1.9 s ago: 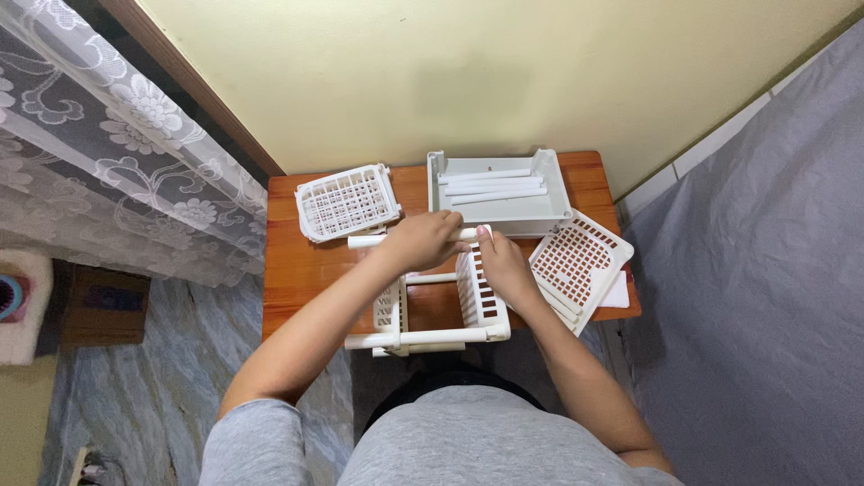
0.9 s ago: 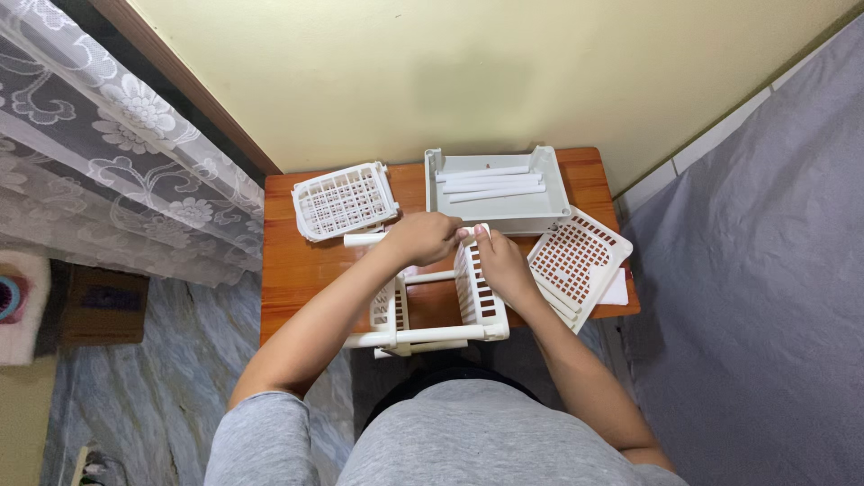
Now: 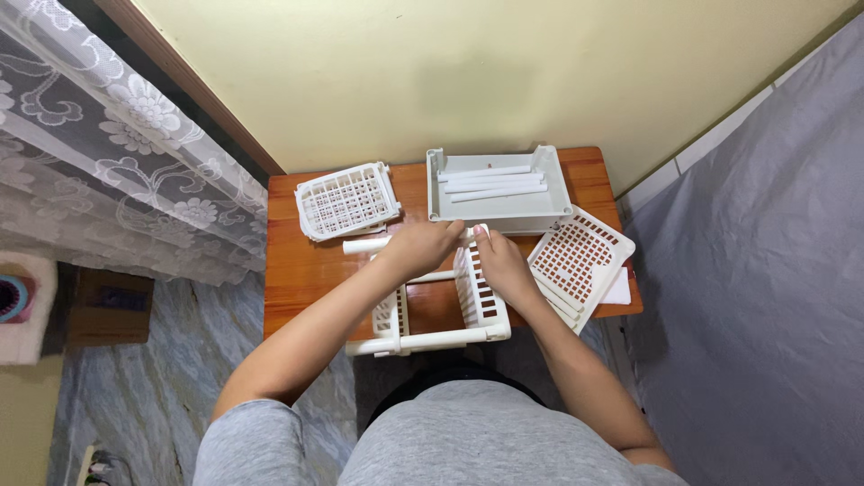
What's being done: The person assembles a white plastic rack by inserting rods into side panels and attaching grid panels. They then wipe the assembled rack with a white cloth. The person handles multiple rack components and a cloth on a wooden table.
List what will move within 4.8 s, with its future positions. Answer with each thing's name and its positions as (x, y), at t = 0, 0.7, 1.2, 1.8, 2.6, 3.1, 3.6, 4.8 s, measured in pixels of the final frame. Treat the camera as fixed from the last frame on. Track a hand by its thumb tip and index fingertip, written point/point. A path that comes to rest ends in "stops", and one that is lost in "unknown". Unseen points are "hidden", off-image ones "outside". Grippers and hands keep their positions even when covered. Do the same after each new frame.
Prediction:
white perforated basket tray: (479, 288) (480, 290) (482, 291) (481, 289) (480, 290) (483, 293) (487, 296) (586, 302)
white plastic rod: (431, 277) (430, 294) (432, 295) (430, 286) (433, 273) (432, 275) (432, 269) (431, 267)
right hand: (478, 226)/(479, 247) (479, 230)/(476, 247) (479, 233)/(479, 253) (480, 229)/(478, 245) (480, 227)/(481, 245) (481, 226)/(481, 252) (482, 226)/(488, 252) (559, 283)/(560, 246)

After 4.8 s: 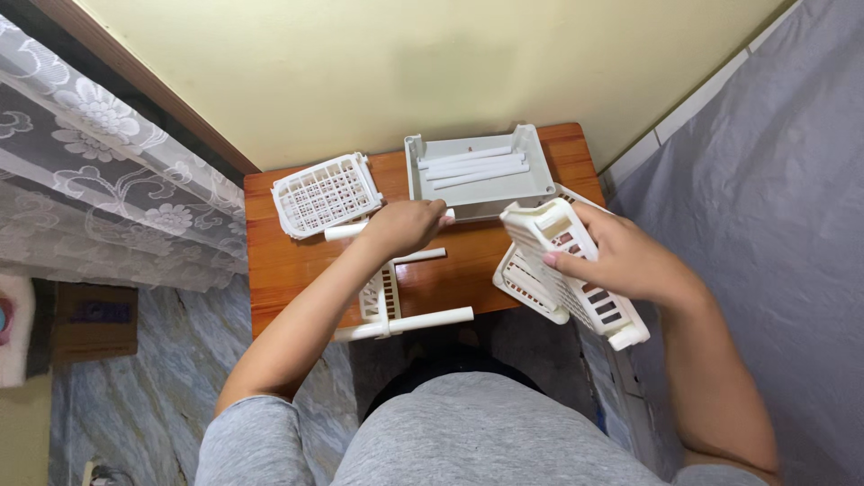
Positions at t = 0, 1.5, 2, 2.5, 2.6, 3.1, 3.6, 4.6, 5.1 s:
white perforated basket tray: (572, 274) (572, 255) (571, 253) (570, 253) (570, 254) (568, 251) (561, 249) stops
white rack tray with legs: (377, 286) (379, 285) (377, 285) (372, 279) (372, 279) (372, 279) (364, 283) (402, 265) (407, 260)
white plastic rod: (431, 320) (433, 319) (422, 322) (424, 322) (424, 322) (424, 322) (419, 322) (464, 308) (469, 299)
white plastic rod: (416, 220) (421, 221) (412, 222) (406, 223) (406, 223) (406, 223) (400, 224) (449, 206) (449, 203)
white plastic rod: (419, 255) (421, 254) (420, 254) (414, 256) (414, 256) (414, 256) (407, 258) (439, 242) (437, 244)
left hand: (448, 221)/(433, 216) (433, 226)/(416, 213) (411, 241)/(400, 214) (397, 308)/(384, 278) (395, 323)/(381, 289) (391, 356)/(381, 314) (387, 352)/(384, 302) (418, 328)/(421, 294) (429, 320)/(432, 281)
right hand: (545, 258)/(545, 222) (525, 304)/(520, 297) (520, 301)/(516, 293) (520, 303)/(516, 290) (520, 304)/(517, 290) (507, 306)/(523, 286) (438, 295)/(439, 298) (451, 309)/(449, 311) (456, 294)/(473, 314)

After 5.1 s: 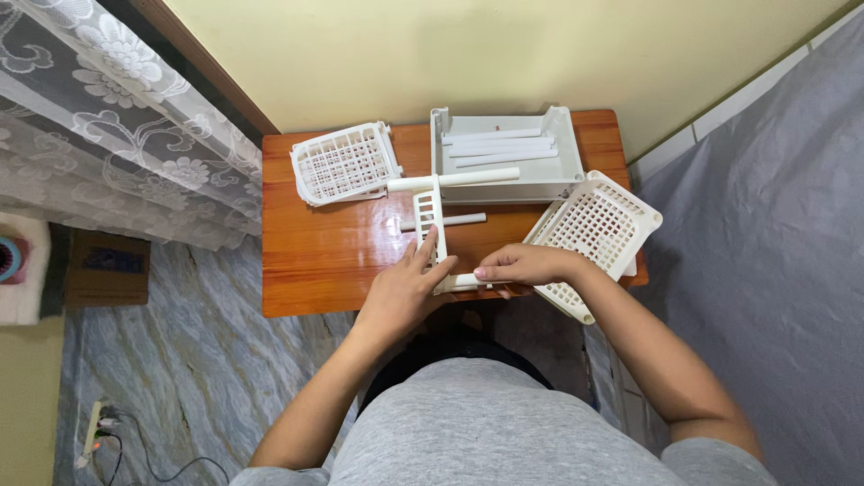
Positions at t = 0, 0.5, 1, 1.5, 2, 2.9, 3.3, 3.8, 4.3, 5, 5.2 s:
left hand: (445, 297)/(453, 257) (439, 296)/(445, 225) (437, 298)/(444, 225) (432, 299)/(448, 234) stops
right hand: (475, 273)/(490, 295) (474, 273)/(508, 292) (476, 288)/(499, 283) (473, 265)/(496, 298) (473, 292)/(491, 294) (465, 278)/(497, 305) (473, 298)/(496, 290) (477, 289)/(496, 286) (485, 284)/(510, 298) (472, 274)/(492, 296) (470, 266)/(492, 303)

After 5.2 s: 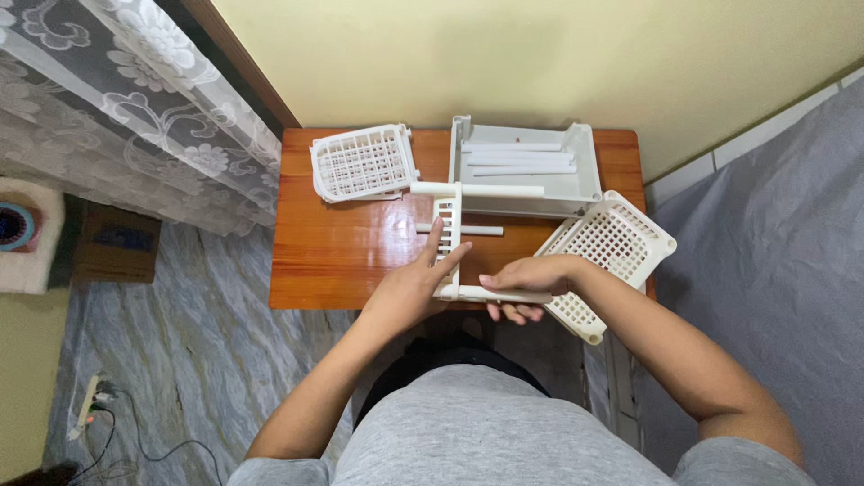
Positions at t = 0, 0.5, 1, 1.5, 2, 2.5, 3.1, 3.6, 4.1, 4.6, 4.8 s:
white plastic rod: (505, 294) (504, 295) (548, 264) (576, 275) (579, 270) (584, 263) stops
left hand: (449, 301)/(469, 243) (450, 301)/(470, 242) (440, 308)/(464, 241) (444, 310)/(469, 243) (456, 321)/(471, 244) (465, 229)/(440, 173) (461, 223)/(443, 192) (452, 215)/(434, 202) stops
right hand: (484, 276)/(503, 315) (488, 298)/(498, 299) (542, 273)/(550, 258) (574, 283)/(581, 275) (531, 189)/(538, 168) (473, 207)/(484, 208) (471, 187)/(501, 211) (473, 207)/(497, 201) (463, 180)/(490, 212) (468, 204)/(490, 200) (469, 205)/(488, 199)

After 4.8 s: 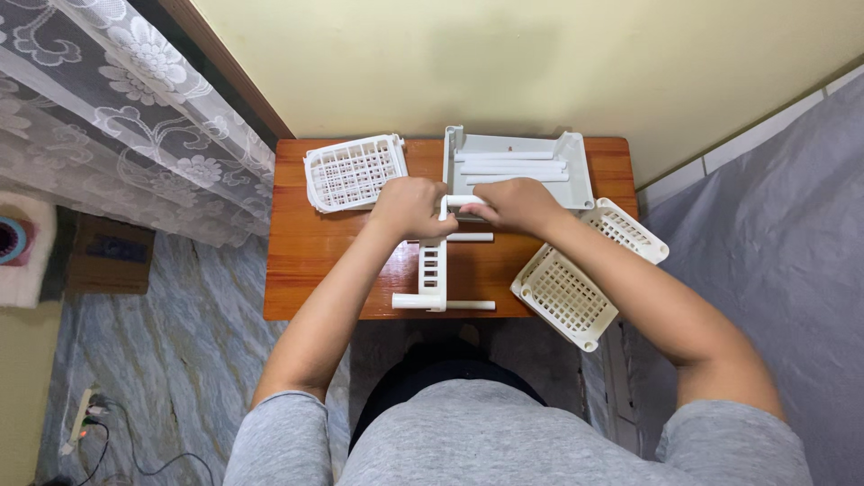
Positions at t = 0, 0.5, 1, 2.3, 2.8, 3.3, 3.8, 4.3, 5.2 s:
white rack tray with legs: (432, 258) (430, 260) (429, 263) (429, 260) (429, 259) (429, 260) (429, 267) (428, 302) (398, 244)
white plastic rod: (485, 201) (483, 202) (481, 203) (480, 201) (488, 201) (609, 241) (594, 271) (591, 270) (577, 266)
white plastic rod: (468, 236) (469, 237) (468, 236) (469, 236) (469, 235) (469, 234) (473, 234) (495, 242) (511, 176)
left hand: (450, 217)/(433, 204) (447, 219)/(427, 209) (446, 222)/(427, 211) (446, 218)/(428, 208) (447, 217)/(429, 205) (444, 218)/(431, 201) (445, 222)/(433, 206) (438, 266)/(426, 241) (372, 370)/(362, 357)
right hand: (466, 212)/(484, 206) (461, 193)/(490, 220) (464, 218)/(495, 208) (473, 205)/(484, 202) (480, 213)/(496, 201) (603, 246)/(615, 247) (583, 271)/(595, 266) (520, 251)/(529, 231) (493, 181)/(497, 194)

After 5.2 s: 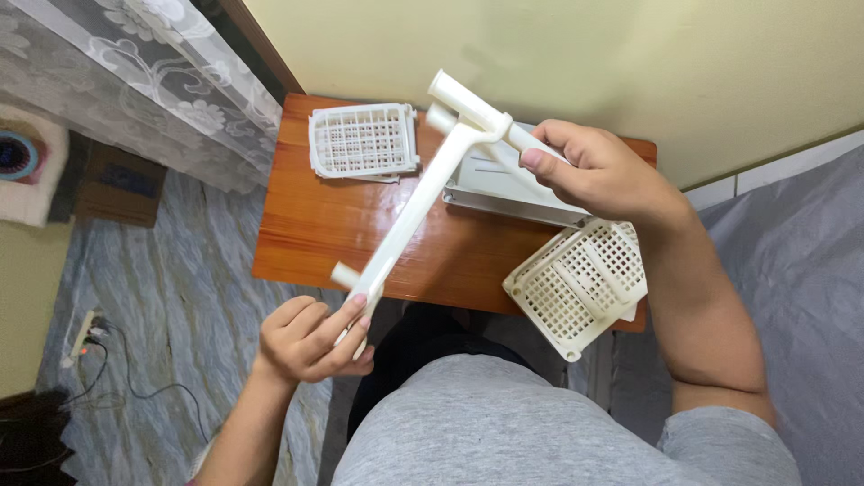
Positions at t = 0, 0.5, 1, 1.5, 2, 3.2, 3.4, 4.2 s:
white rack tray with legs: (416, 213) (405, 171) (416, 178) (410, 230) (422, 230) stops
white plastic rod: (545, 154) (490, 211) (477, 260) (468, 299) (474, 290) (470, 291) (471, 290) (476, 287)
left hand: (375, 338)/(365, 324) (399, 269)/(350, 212) (400, 266)/(416, 199) (406, 301)/(424, 264) (417, 291)/(434, 265) (422, 286)/(427, 269) (420, 290)/(425, 271) (425, 279)/(430, 263)
right hand: (525, 158)/(527, 172) (467, 220)/(469, 216) (449, 274)/(463, 262) (443, 310)/(456, 295) (447, 276)/(466, 309) (449, 276)/(475, 308) (448, 285)/(478, 307) (452, 272)/(470, 306)

